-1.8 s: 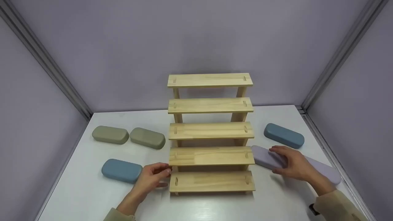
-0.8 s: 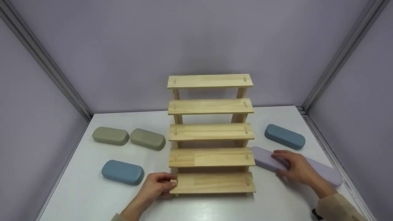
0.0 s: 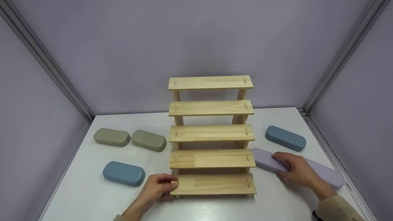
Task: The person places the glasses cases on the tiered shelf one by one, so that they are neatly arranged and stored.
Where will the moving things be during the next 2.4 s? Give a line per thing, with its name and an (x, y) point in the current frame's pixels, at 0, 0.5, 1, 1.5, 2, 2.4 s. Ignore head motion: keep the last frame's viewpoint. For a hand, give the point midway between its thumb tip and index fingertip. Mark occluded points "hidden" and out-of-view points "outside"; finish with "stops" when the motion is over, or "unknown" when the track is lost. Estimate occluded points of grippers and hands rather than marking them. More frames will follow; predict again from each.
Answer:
lavender glasses case: (271, 160) (272, 160) (278, 154) (286, 145) (288, 125) (275, 112)
right hand: (273, 163) (275, 162) (280, 157) (290, 147) (293, 128) (281, 115)

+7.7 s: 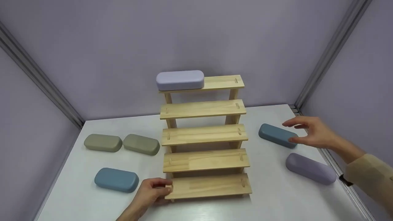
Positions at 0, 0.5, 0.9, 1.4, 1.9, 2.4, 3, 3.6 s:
lavender glasses case: (310, 169) (310, 169) (310, 169) (308, 169) (296, 163) (296, 162) (293, 151) (291, 123)
right hand: (284, 132) (292, 155) (293, 161) (290, 160) (280, 157) (284, 161) (283, 149) (281, 123)

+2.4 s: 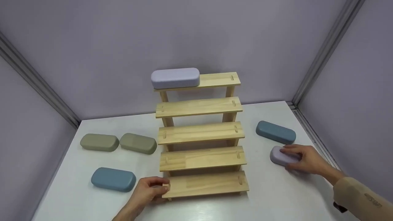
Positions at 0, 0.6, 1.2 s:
lavender glasses case: (293, 159) (290, 148) (287, 120)
right hand: (282, 158) (280, 146) (278, 120)

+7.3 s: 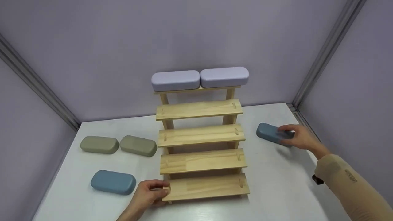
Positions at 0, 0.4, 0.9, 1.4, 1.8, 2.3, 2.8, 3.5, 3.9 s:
blue glasses case: (276, 134) (276, 135) (275, 134) (275, 134) (277, 135) (280, 130) (277, 122) (257, 112) (240, 110)
right hand: (278, 135) (274, 136) (276, 135) (274, 135) (277, 134) (279, 131) (278, 123) (259, 113) (241, 111)

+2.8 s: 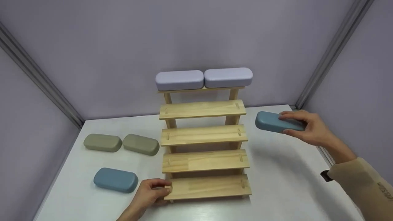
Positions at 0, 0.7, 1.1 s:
blue glasses case: (280, 123) (261, 113) (243, 110)
right hand: (282, 124) (262, 114) (245, 111)

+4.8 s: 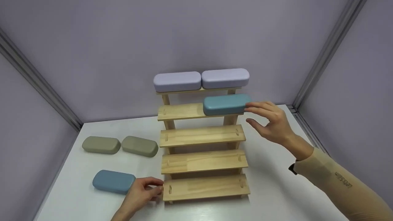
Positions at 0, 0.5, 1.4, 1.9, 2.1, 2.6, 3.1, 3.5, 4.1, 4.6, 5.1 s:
blue glasses case: (115, 182) (115, 182) (115, 183) (115, 183) (116, 183) (116, 182) (116, 182) (118, 178) (121, 165) (126, 158) (134, 150)
left hand: (164, 184) (141, 172) (123, 182) (122, 183) (121, 182) (120, 183) (120, 183) (122, 178) (125, 165) (130, 158) (138, 150)
right hand: (246, 114) (257, 139) (247, 177) (243, 181) stops

